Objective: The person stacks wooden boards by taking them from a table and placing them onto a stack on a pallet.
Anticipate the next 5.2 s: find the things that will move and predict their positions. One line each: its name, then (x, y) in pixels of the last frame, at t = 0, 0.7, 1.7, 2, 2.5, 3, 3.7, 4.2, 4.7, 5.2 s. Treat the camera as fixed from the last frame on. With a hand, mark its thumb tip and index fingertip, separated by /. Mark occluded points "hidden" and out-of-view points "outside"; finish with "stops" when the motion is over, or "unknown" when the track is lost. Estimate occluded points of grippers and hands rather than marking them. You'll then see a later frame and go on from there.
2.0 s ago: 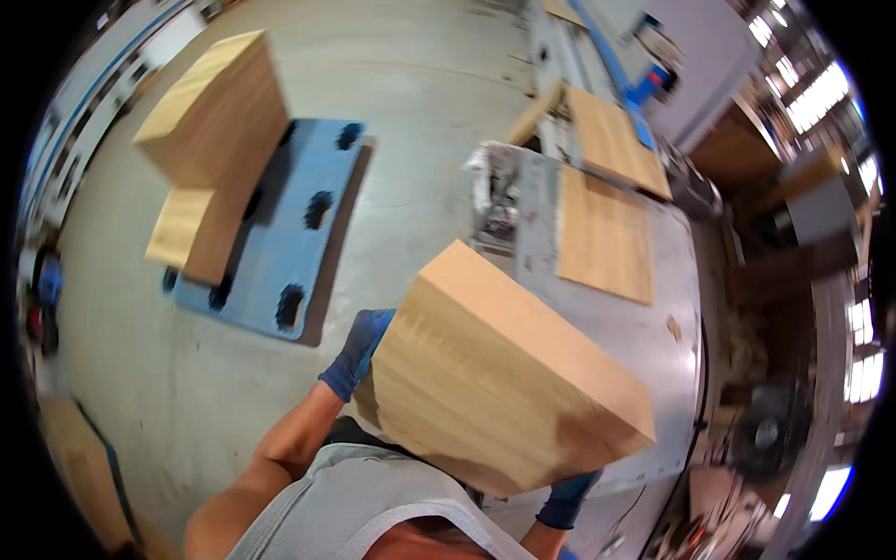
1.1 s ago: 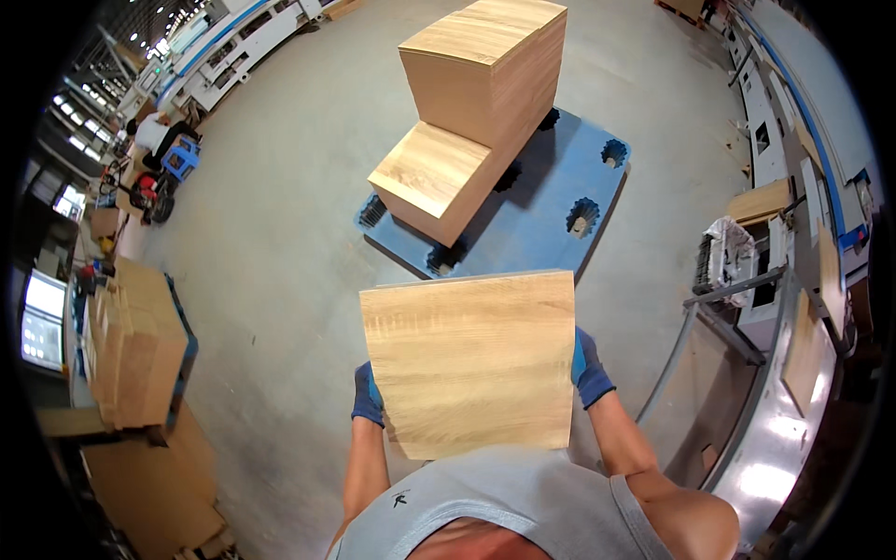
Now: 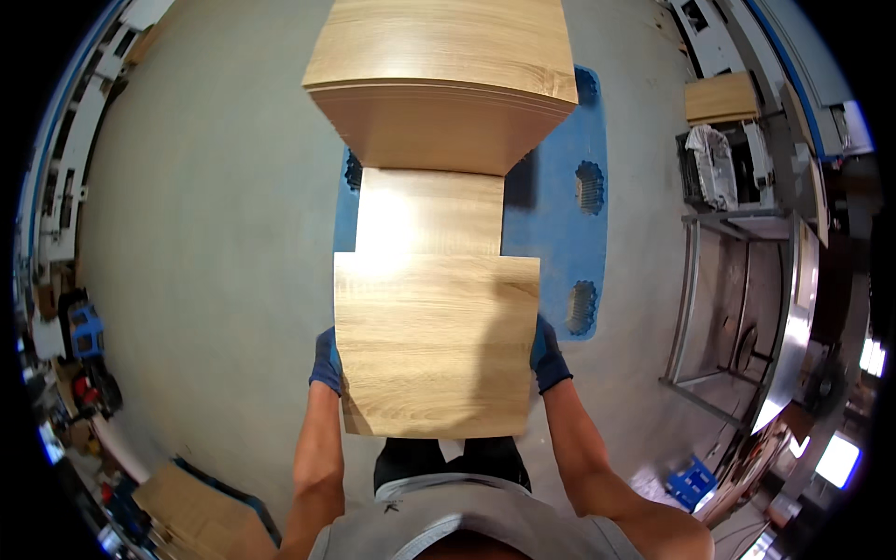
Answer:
stack of light wooden boards: (437, 344) (409, 261) (423, 242) (423, 242) (421, 240) (424, 240) (410, 243) (434, 241) stops
left hand: (349, 326)/(360, 325) (330, 242)/(342, 243) (334, 235)/(338, 238) (335, 234)/(338, 237) (334, 230)/(341, 235) (337, 229)/(343, 233) (340, 227)/(339, 229) (368, 271)/(349, 253) (499, 356)/(506, 343) unknown
right hand: (533, 311)/(520, 309) (501, 258)/(490, 270) (498, 318)/(485, 308) (517, 314)/(502, 310) (497, 252)/(483, 256) (501, 250)/(482, 255) (515, 325)/(499, 325) (526, 360)/(515, 360) unknown

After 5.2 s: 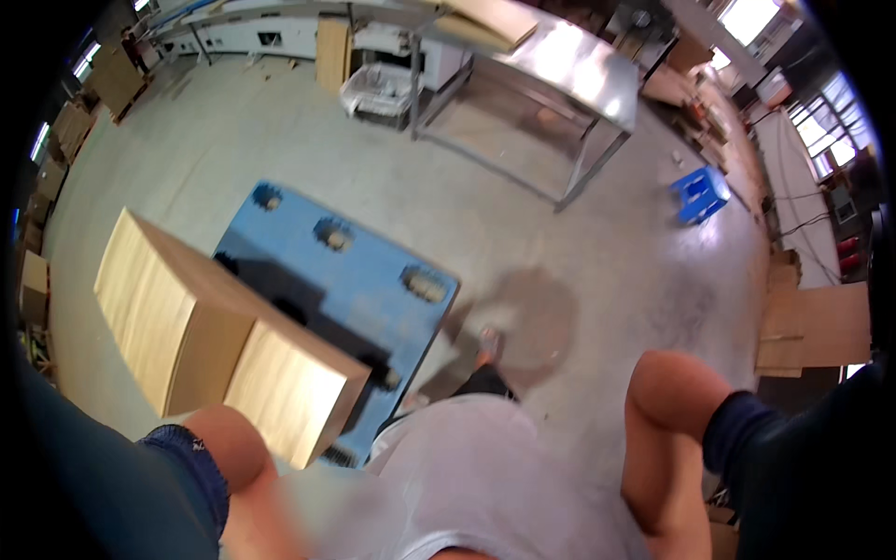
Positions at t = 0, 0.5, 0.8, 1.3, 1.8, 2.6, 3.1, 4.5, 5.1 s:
stack of light wooden boards: (483, 25) (483, 25) (483, 25) (483, 25) (483, 25) (539, 57) (526, 46) (491, 41) (501, 46)

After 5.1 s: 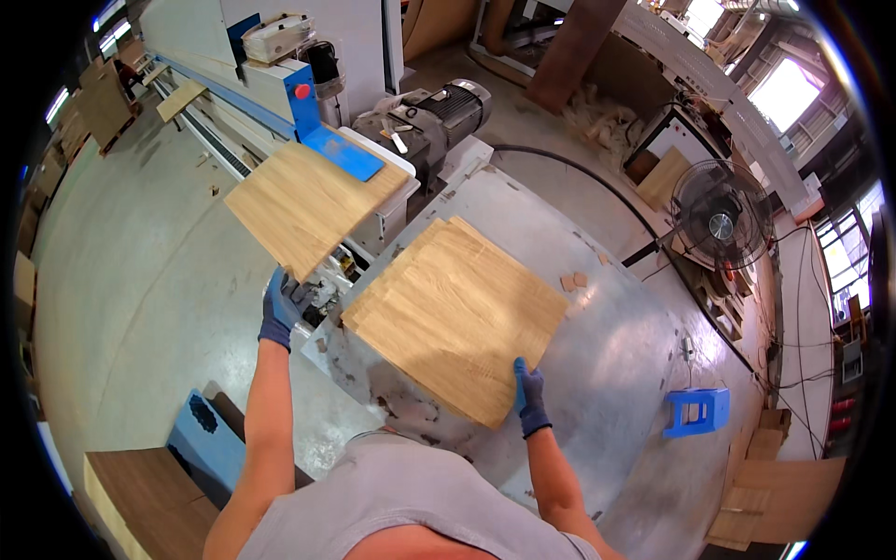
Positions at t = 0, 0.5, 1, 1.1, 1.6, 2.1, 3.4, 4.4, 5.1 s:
stack of light wooden boards: (456, 316) (465, 327) (451, 318) (450, 320) (455, 322) (457, 320) (440, 315) (465, 324) (454, 365)
light wooden board: (311, 203) (375, 252) (457, 320) (454, 321) (446, 321) (451, 309) hidden hidden hidden
light wooden board: (181, 99) (181, 99) (181, 99) (181, 99) (181, 99) (181, 99) (371, 231) (394, 259) hidden
left hand: (281, 270)/(291, 273) (348, 311)/(356, 309) (347, 349)/(352, 356) (340, 344)/(347, 348) (317, 316)/(326, 321) (284, 279)/(293, 283) (320, 298)/(328, 289) (413, 269)/(391, 265) (383, 378)/(365, 376)
right hand: (519, 359)/(517, 356) (514, 358)/(513, 356) (521, 358)/(513, 354) (521, 359)/(514, 354) (527, 360)/(520, 355) (523, 359)/(516, 360) (503, 346)/(498, 345) (532, 349)/(523, 346) (528, 348)/(521, 348)

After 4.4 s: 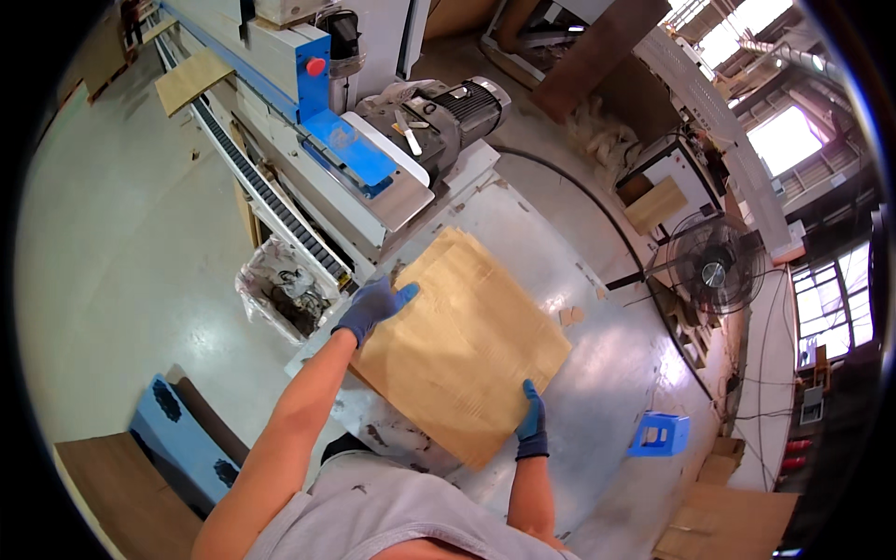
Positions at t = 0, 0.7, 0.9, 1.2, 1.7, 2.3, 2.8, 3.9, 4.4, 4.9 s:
stack of light wooden boards: (459, 347) (449, 398) (435, 447) (423, 473) (425, 473) (493, 451) (505, 440) (501, 455) outside outside
left hand: (417, 291)/(390, 279) (378, 408)/(356, 400) (363, 479)/(343, 470) (340, 493)/(332, 480) (342, 494)/(339, 476) (402, 521)/(384, 501) (450, 512)/(445, 500) (456, 547)/(404, 518) outside outside
right hand: (528, 385)/(518, 378) (525, 384)/(516, 380) (501, 411)/(491, 406) (489, 445)/(480, 436) (488, 420)/(475, 411) (600, 425)/(599, 393) (599, 412)/(608, 390) (597, 429)/(607, 405) outside outside

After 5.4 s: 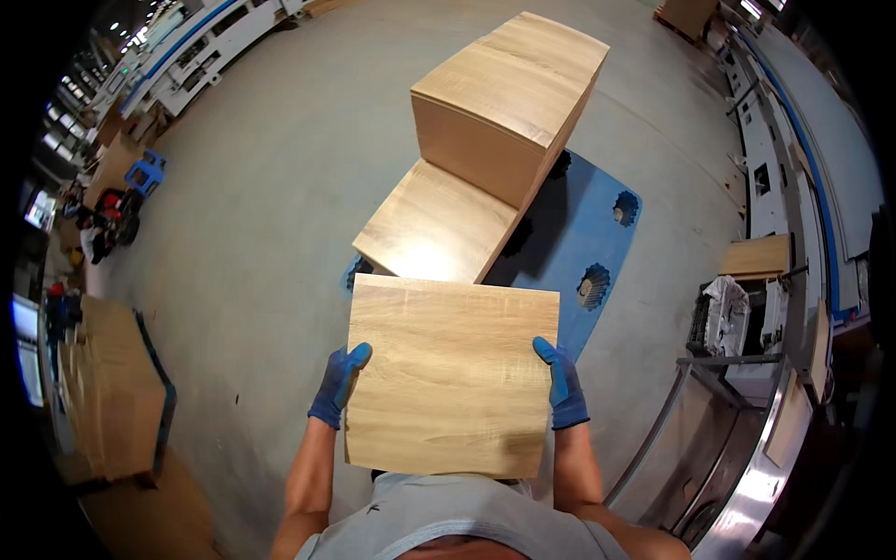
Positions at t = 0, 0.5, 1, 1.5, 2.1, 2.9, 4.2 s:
stack of light wooden boards: (448, 375) (384, 210) (418, 166) (448, 194) (459, 212) (468, 215) (483, 213)
left hand: (369, 347)/(377, 343) (353, 226)/(360, 233) (382, 194)/(381, 199) (348, 223)/(358, 233) (344, 215)/(352, 222) (347, 223)/(354, 230) (346, 214)/(356, 226)
right hand: (541, 343)/(531, 338) (483, 278)/(480, 279) (486, 234)/(484, 240) (461, 329)/(452, 327) (441, 319)/(432, 318) (439, 326)/(431, 326) (474, 254)/(472, 270)

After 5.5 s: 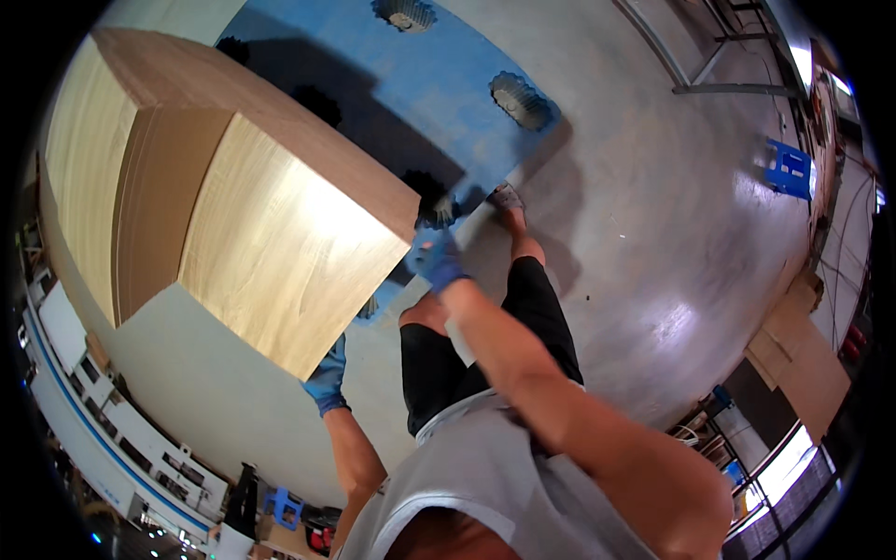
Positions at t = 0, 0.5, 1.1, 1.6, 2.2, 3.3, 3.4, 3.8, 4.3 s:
stack of light wooden boards: (291, 245) (297, 243) (263, 262) stops
left hand: (293, 344)/(309, 320) (298, 342)/(314, 322) (357, 341)/(376, 326) (483, 233)/(484, 240) (561, 46)/(567, 55) unknown
right hand: (434, 222)/(415, 230) (411, 214)/(395, 209) (539, 230)/(543, 238) (669, 146)/(677, 155) (729, 71)/(723, 72) unknown

